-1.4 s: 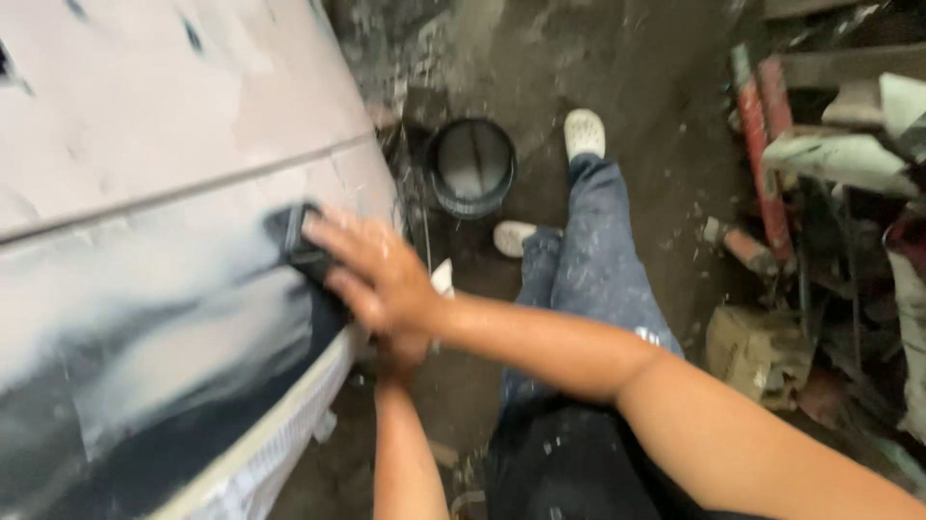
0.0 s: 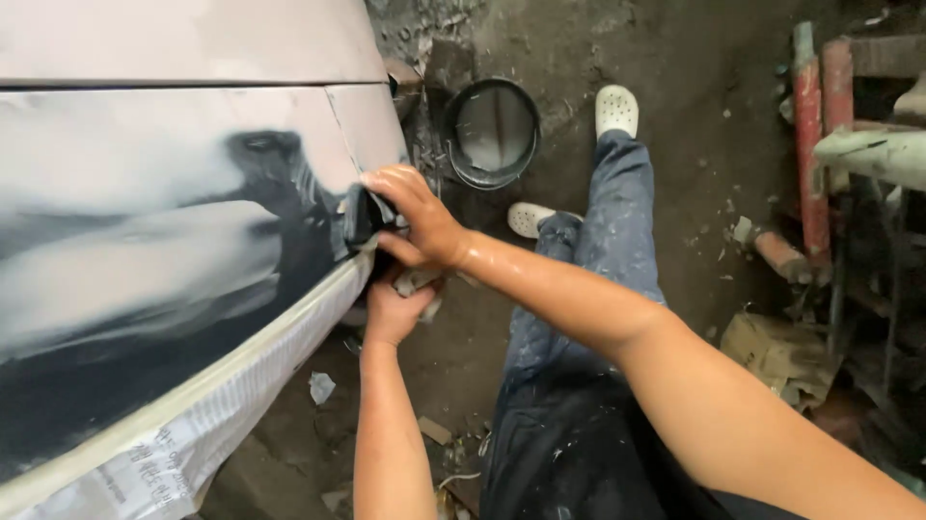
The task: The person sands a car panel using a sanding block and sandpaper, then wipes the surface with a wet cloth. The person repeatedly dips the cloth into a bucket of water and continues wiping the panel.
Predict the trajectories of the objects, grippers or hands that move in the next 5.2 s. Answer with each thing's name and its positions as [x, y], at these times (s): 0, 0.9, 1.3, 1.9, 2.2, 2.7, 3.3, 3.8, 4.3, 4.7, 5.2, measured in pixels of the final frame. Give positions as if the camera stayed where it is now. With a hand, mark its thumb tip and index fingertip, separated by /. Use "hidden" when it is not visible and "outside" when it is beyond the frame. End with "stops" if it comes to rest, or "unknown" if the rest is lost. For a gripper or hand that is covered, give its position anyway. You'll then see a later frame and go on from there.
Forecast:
black sanding block wrapped in sandpaper: [365, 215] [340, 237] [304, 267] [389, 246] [394, 245] [395, 229] [331, 242] [326, 228] [246, 287] [409, 145] [362, 145]
wet white cloth: [415, 285] [406, 300] [426, 297] [457, 291] [452, 285] [439, 283] [449, 270] [447, 277] [456, 273] [374, 269] [148, 157]
left hand: [438, 282]/[415, 252] [437, 289]/[407, 264] [435, 290]/[414, 261] [464, 295]/[453, 273] [467, 299]/[454, 284] [451, 295]/[428, 268] [473, 288]/[468, 272] [464, 276]/[448, 267] [475, 281]/[459, 268] [384, 275]/[361, 270] [220, 206]/[208, 204]
right hand: [376, 239]/[370, 179] [351, 255]/[331, 255] [320, 290]/[297, 306] [391, 265]/[387, 263] [395, 263]/[393, 263] [397, 254]/[391, 246] [348, 258]/[334, 253] [332, 246]/[321, 211] [268, 303]/[233, 313] [404, 144]/[405, 116] [373, 174]/[343, 128]

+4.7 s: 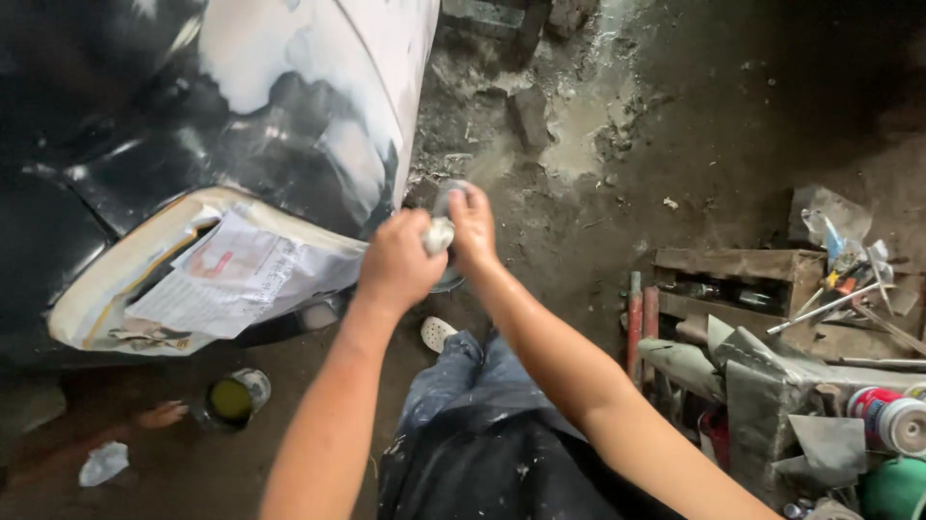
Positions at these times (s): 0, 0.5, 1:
black sanding block wrapped in sandpaper: [450, 198] [434, 178] [421, 176]
wet white cloth: [435, 235] [438, 93] [451, 89]
left hand: [439, 243]/[426, 232] [449, 131]/[443, 127] [457, 149]/[456, 116]
right hand: [451, 194]/[455, 182] [426, 199]/[434, 161] [422, 200]/[434, 167]

